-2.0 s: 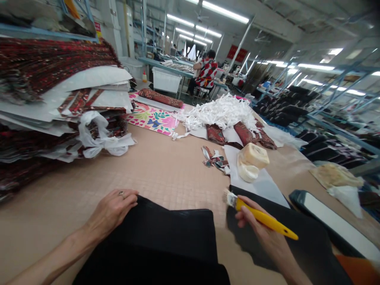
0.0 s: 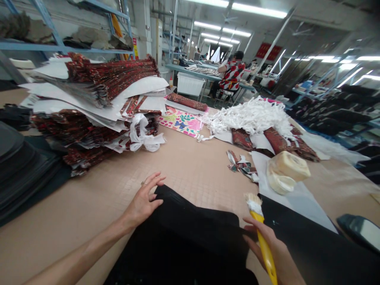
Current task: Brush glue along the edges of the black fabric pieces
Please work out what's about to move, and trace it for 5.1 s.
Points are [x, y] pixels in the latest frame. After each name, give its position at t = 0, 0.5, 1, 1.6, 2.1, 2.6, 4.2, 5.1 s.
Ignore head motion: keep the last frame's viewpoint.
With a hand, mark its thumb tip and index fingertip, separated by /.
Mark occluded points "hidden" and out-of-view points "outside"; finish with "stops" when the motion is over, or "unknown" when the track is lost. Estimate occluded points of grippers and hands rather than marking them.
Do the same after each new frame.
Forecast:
yellow-handled glue brush: [262, 237] [244, 220] [224, 201] [178, 186] [189, 190] hidden [230, 201] [217, 179]
black fabric piece: [184, 237] outside hidden hidden hidden hidden hidden hidden
left hand: [162, 200]/[166, 180] [137, 237]/[153, 209] [161, 214]/[168, 205] [154, 205]/[163, 196] [152, 205]/[162, 196] [157, 202]/[166, 198] [166, 221]/[168, 214] [166, 193]/[167, 193]

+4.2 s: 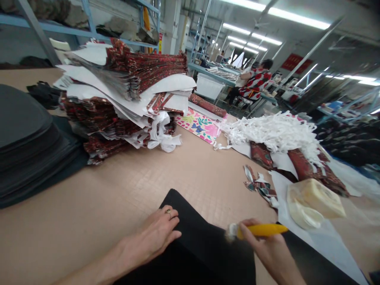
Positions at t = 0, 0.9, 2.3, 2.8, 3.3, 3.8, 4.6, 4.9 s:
yellow-handled glue brush: [256, 230] [247, 202] hidden [180, 183] [196, 193] [250, 233] [223, 221] [270, 231]
left hand: [179, 234]/[181, 226] [178, 200]/[180, 200] [183, 240]/[186, 230] [176, 234]/[174, 218] [172, 222]/[174, 204] [173, 216]/[176, 204] [166, 213]/[177, 202] [175, 210]/[185, 206]
right hand: [243, 226]/[244, 230] [229, 193]/[226, 185] unknown

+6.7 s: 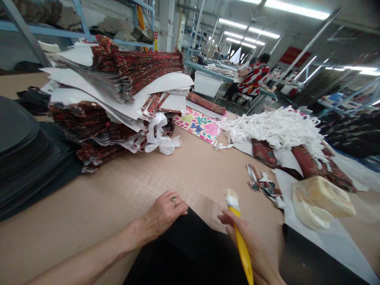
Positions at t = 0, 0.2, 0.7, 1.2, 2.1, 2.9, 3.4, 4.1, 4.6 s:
yellow-handled glue brush: [240, 237] [227, 235] [237, 238] [250, 241] [198, 186] [212, 220] [248, 245] [239, 231] [207, 175]
black fabric piece: [187, 253] [188, 253] outside hidden hidden hidden hidden hidden hidden
black fabric piece: hidden hidden [200, 243] [200, 243] [200, 243] [200, 243] [200, 243] [200, 243] [191, 249]
left hand: [185, 208]/[184, 213] [184, 209]/[190, 206] [172, 252]/[179, 251] [172, 232]/[180, 220] [166, 223]/[175, 210] [163, 219]/[176, 208] [166, 212]/[178, 208] [180, 232]/[182, 232] [175, 207]/[181, 203]
right hand: [226, 228]/[220, 212] [214, 243]/[210, 218] unknown

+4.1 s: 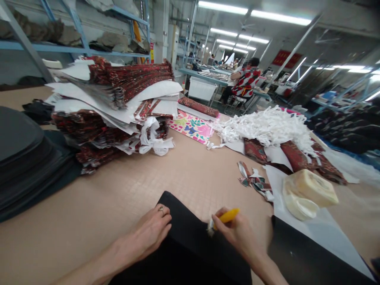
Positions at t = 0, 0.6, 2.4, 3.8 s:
yellow-handled glue brush: [224, 219] [193, 170] hidden [208, 220]
black fabric piece: [187, 249] [182, 242] hidden hidden
left hand: [171, 224]/[174, 224] [168, 203]/[174, 199] [168, 226]/[174, 216] [163, 214]/[167, 204]
right hand: [213, 215]/[216, 226] [179, 168]/[178, 166] unknown

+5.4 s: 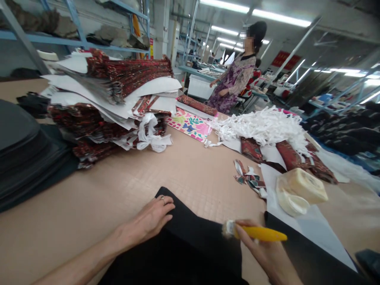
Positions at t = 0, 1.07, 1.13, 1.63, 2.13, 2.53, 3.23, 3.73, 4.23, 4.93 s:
yellow-handled glue brush: [254, 232] [225, 209] [219, 213] [269, 263] [215, 216] [182, 189] [201, 212] [230, 225] [248, 231] [192, 160]
black fabric piece: [181, 247] [179, 238] [179, 239] [175, 256] hidden hidden hidden hidden hidden hidden
left hand: [169, 216]/[176, 210] [166, 196]/[168, 197] [165, 195]/[169, 196] [157, 217]/[162, 218] [159, 216]/[166, 210] [155, 210]/[163, 201] [153, 205]/[164, 200] [167, 208]/[175, 208] [163, 208]/[171, 210] [165, 199]/[169, 195]
right hand: [239, 229]/[236, 227] [212, 204]/[210, 199] [206, 212]/[205, 203] [246, 264]/[244, 254] unknown

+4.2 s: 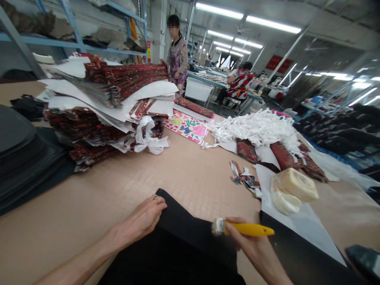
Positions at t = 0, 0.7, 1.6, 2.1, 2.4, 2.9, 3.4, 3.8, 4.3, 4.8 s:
yellow-handled glue brush: [242, 229] [187, 162] [237, 240] [247, 272] [225, 238] [198, 197] [179, 197] [176, 198] [202, 208] [217, 218]
black fabric piece: [178, 247] [182, 243] [177, 249] [166, 277] outside hidden hidden hidden hidden hidden
left hand: [160, 210]/[168, 212] [162, 200]/[166, 197] [161, 201]/[166, 207] [138, 259]/[146, 260] [163, 250]/[173, 251] [154, 220]/[160, 208] [153, 215]/[157, 203] [154, 213]/[159, 201] [167, 219]/[170, 213] [170, 220]/[175, 215]
right hand: [226, 223]/[225, 220] [173, 160]/[175, 163] [224, 245]/[219, 225] outside/[224, 275] unknown

